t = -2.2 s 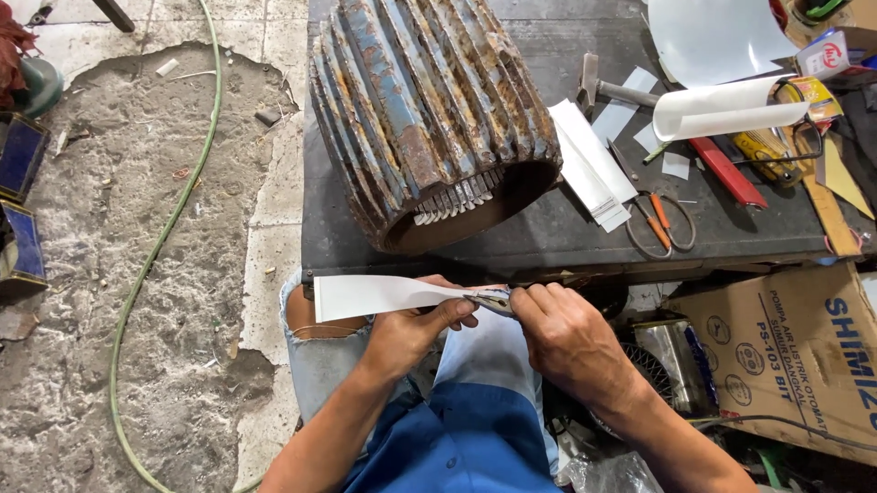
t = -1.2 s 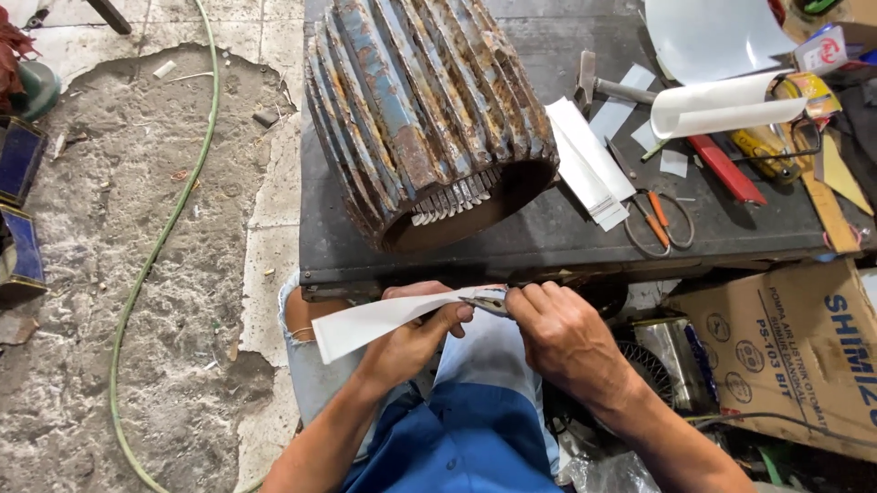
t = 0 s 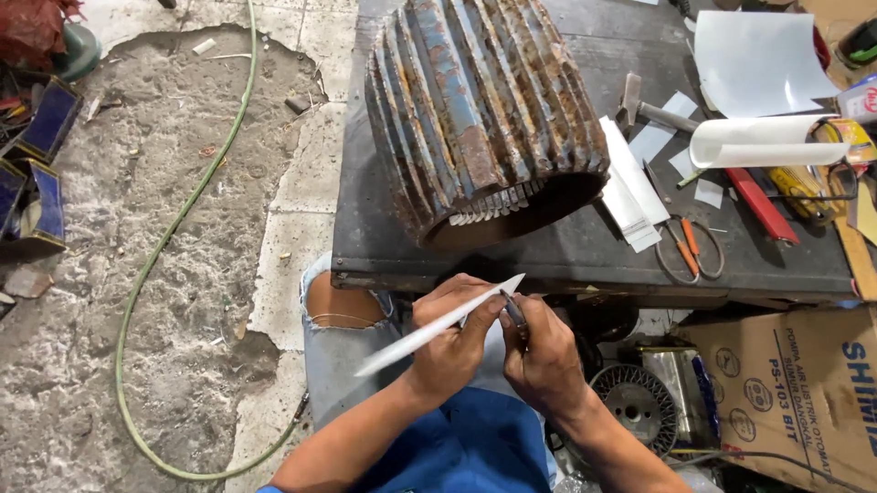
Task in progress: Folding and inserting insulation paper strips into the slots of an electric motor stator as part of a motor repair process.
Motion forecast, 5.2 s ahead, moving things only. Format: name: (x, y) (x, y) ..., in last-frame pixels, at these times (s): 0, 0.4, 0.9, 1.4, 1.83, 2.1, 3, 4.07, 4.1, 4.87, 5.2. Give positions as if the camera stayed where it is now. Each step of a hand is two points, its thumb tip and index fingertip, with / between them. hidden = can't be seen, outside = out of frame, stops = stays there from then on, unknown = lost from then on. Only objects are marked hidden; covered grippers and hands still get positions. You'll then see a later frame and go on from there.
white insulation paper strip: (438, 326) (435, 345) (384, 290) (457, 291) (463, 304) (507, 359) (401, 316) (516, 311) (516, 312) (514, 321) (517, 321)
yellow-handled pliers: (515, 315) (505, 319) (708, 194) (692, 207) stops
left hand: (497, 298)/(508, 296) (487, 297)/(495, 299) (441, 293)/(472, 313) (494, 324)/(508, 347) (481, 363)/(475, 390) (520, 379)/(509, 372) (511, 354)/(512, 356) (525, 324)/(523, 280) (527, 322)/(525, 287) (514, 327)/(519, 325) (513, 332)/(524, 329)
right hand: (505, 317)/(506, 306) (490, 319)/(494, 305) (676, 212)/(700, 217) (542, 345)/(530, 329) (526, 367)/(512, 351) (524, 373)/(523, 368) (517, 346)/(519, 353) (542, 319)/(546, 309) (540, 319)/(544, 310) (531, 328)/(525, 330) (535, 333)/(528, 335)

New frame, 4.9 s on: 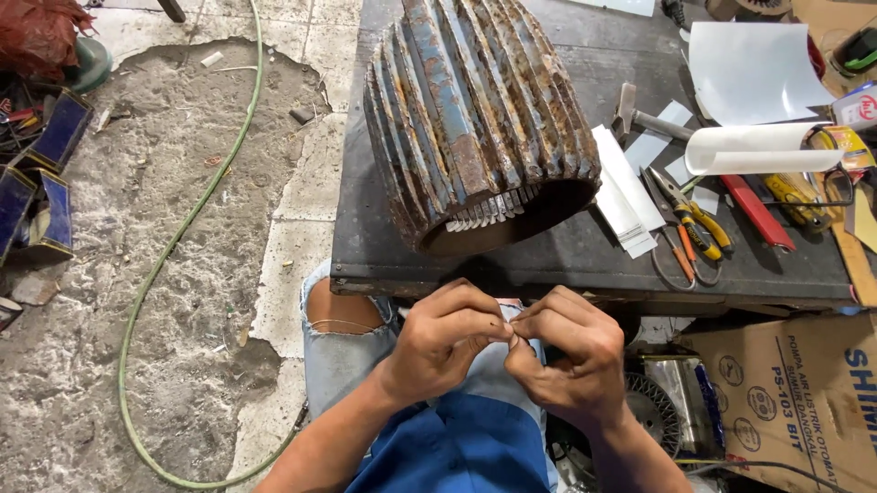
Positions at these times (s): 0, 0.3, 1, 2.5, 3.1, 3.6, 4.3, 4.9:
white insulation paper strip: (504, 326) (507, 326) (511, 303) (545, 256) (518, 210) (544, 241) (584, 288) (524, 218)
left hand: (504, 331)/(509, 329) (503, 337)/(514, 334) (495, 306)/(481, 312) (462, 292)/(441, 289) (438, 258)/(409, 231) stops
right hand: (522, 333)/(515, 335) (525, 337)/(519, 339) (514, 320)/(543, 297) (532, 245)/(534, 245) (521, 213)/(518, 215) (524, 204)/(515, 203) (504, 224)/(519, 208) (525, 233)/(527, 233)

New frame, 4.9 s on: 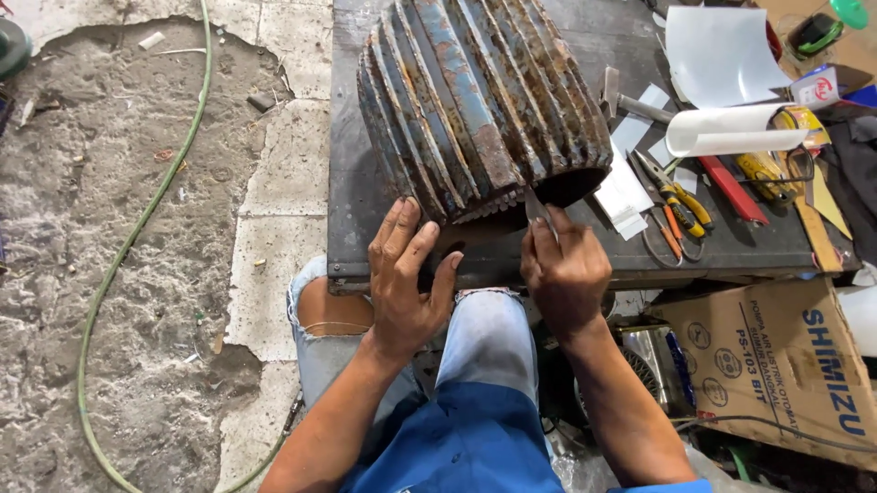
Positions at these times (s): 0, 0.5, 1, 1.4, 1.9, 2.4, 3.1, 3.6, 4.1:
white insulation paper strip: (536, 208) (534, 209) (533, 208) (537, 200) (533, 203) (533, 195) (537, 199) (544, 195) (536, 185)
left hand: (461, 256)/(438, 228) (461, 256)/(437, 229) (463, 255)/(436, 227) (465, 255)/(437, 227) (465, 254)/(439, 227) (466, 254)/(440, 228) (467, 255)/(442, 228) (472, 270)/(452, 249) (510, 171)/(520, 215)
right hand: (538, 223)/(539, 224) (537, 218)/(537, 218) (540, 221)/(540, 223) (533, 211)/(535, 210) (540, 217)/(541, 223) (537, 218)/(536, 216) (543, 220)/(540, 216) (563, 211)/(554, 206) (556, 206)/(554, 211)

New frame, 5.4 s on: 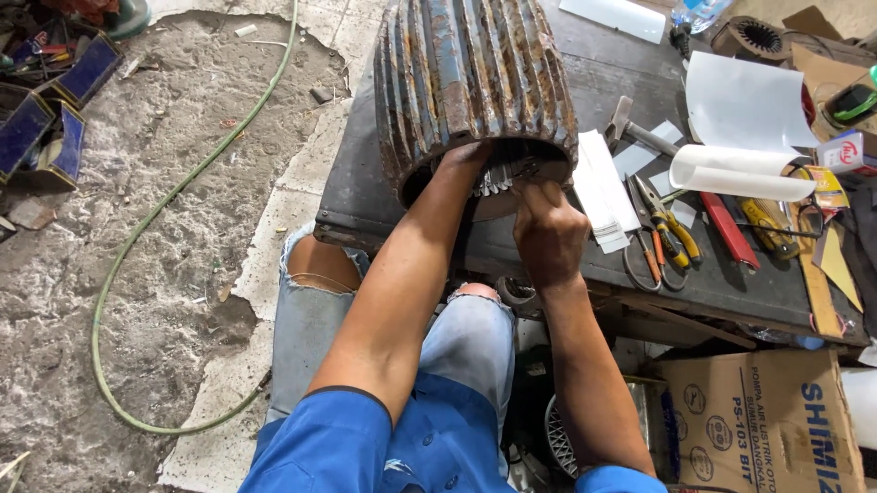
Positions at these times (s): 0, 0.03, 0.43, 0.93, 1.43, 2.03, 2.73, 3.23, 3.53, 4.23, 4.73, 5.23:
white insulation paper strip: hidden hidden hidden hidden (605, 179) (603, 175) (502, 266) (506, 285) (489, 287) (462, 272) stops
left hand: (429, 196)/(430, 205) (429, 197)/(430, 205) (508, 157)/(505, 162) (494, 160)/(495, 154) (524, 228)/(503, 176) (524, 255)/(507, 198) (542, 288)/(540, 268) (445, 281)/(445, 269) (481, 292)/(483, 286) (461, 260)/(466, 259) (463, 265)/(469, 263) (463, 267)/(468, 260)
right hand: (517, 187)/(518, 197) (518, 186)/(518, 197) (516, 185)/(513, 193) (519, 196)/(512, 197) (610, 232)/(612, 225) (617, 199)/(628, 196) (560, 281)/(560, 287) (557, 295)/(552, 295) (500, 292)/(498, 291) (478, 276)/(470, 273) (470, 287)/(467, 279) (462, 276)/(459, 269)

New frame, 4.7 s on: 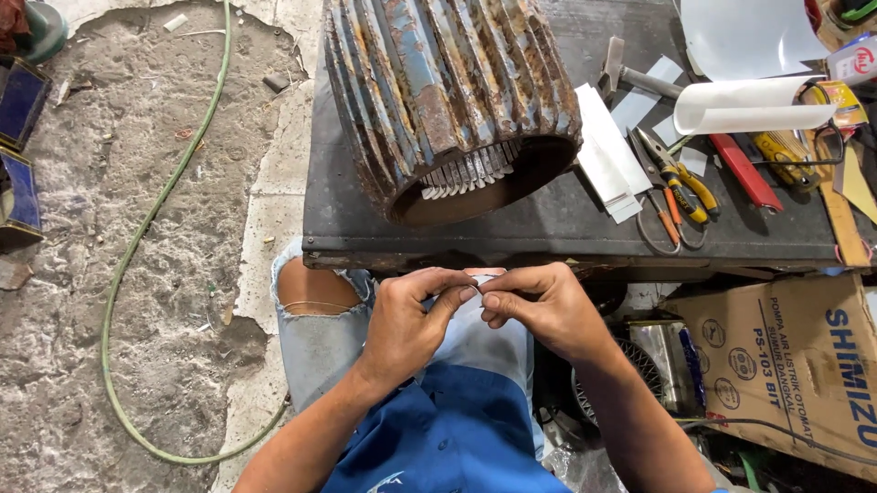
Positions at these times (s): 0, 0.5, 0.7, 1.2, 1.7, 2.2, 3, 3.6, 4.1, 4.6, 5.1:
white insulation paper strip: (476, 294) (470, 295) (474, 291) (479, 293) (478, 283) (483, 294) (468, 295) (473, 314) (469, 272) (501, 284) (477, 288)
left hand: (471, 283)/(477, 280) (471, 285)/(474, 274) (471, 281)/(475, 272) (485, 293)/(486, 277) (488, 280)/(491, 271) (484, 288)/(486, 286) (474, 291)/(470, 291) (468, 309)/(466, 310) (440, 257)/(423, 223) (478, 281)/(492, 266) (479, 276)/(484, 271)
right hand: (482, 300)/(476, 289) (471, 293)/(467, 287) (480, 299)/(475, 286) (484, 292)/(480, 286) (486, 292)/(489, 280) (489, 298)/(489, 294) (479, 301)/(482, 299) (474, 314)/(478, 313) (489, 281)/(486, 274) (496, 281)/(492, 274) (494, 283)/(485, 278)

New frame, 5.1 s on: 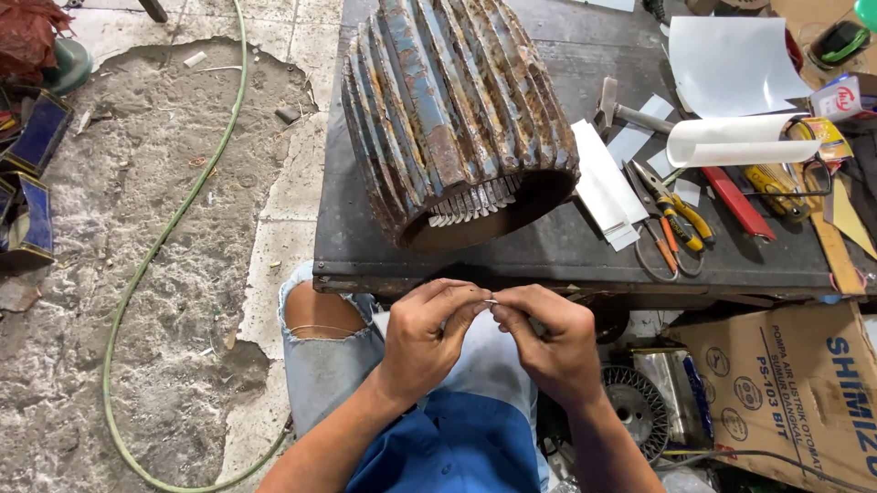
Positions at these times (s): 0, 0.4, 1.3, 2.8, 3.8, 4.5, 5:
yellow-handled pliers: (673, 207) (673, 207) (673, 207) (673, 207) (673, 207) (675, 205) (684, 189)
white insulation paper strip: (482, 310) (483, 311) (487, 308) (491, 326) (411, 351) (388, 289) (397, 282)
left hand: (483, 298)/(489, 294) (490, 296)/(497, 293) (485, 293)/(491, 290) (497, 312)/(500, 313) (502, 308)/(498, 284) (475, 295)/(471, 283) (468, 292)/(478, 291)
right hand: (498, 305)/(489, 300) (500, 314)/(489, 304) (494, 310)/(487, 299) (502, 315)/(500, 314) (616, 255)/(627, 250) (695, 227)/(706, 220) (693, 203)/(692, 187)

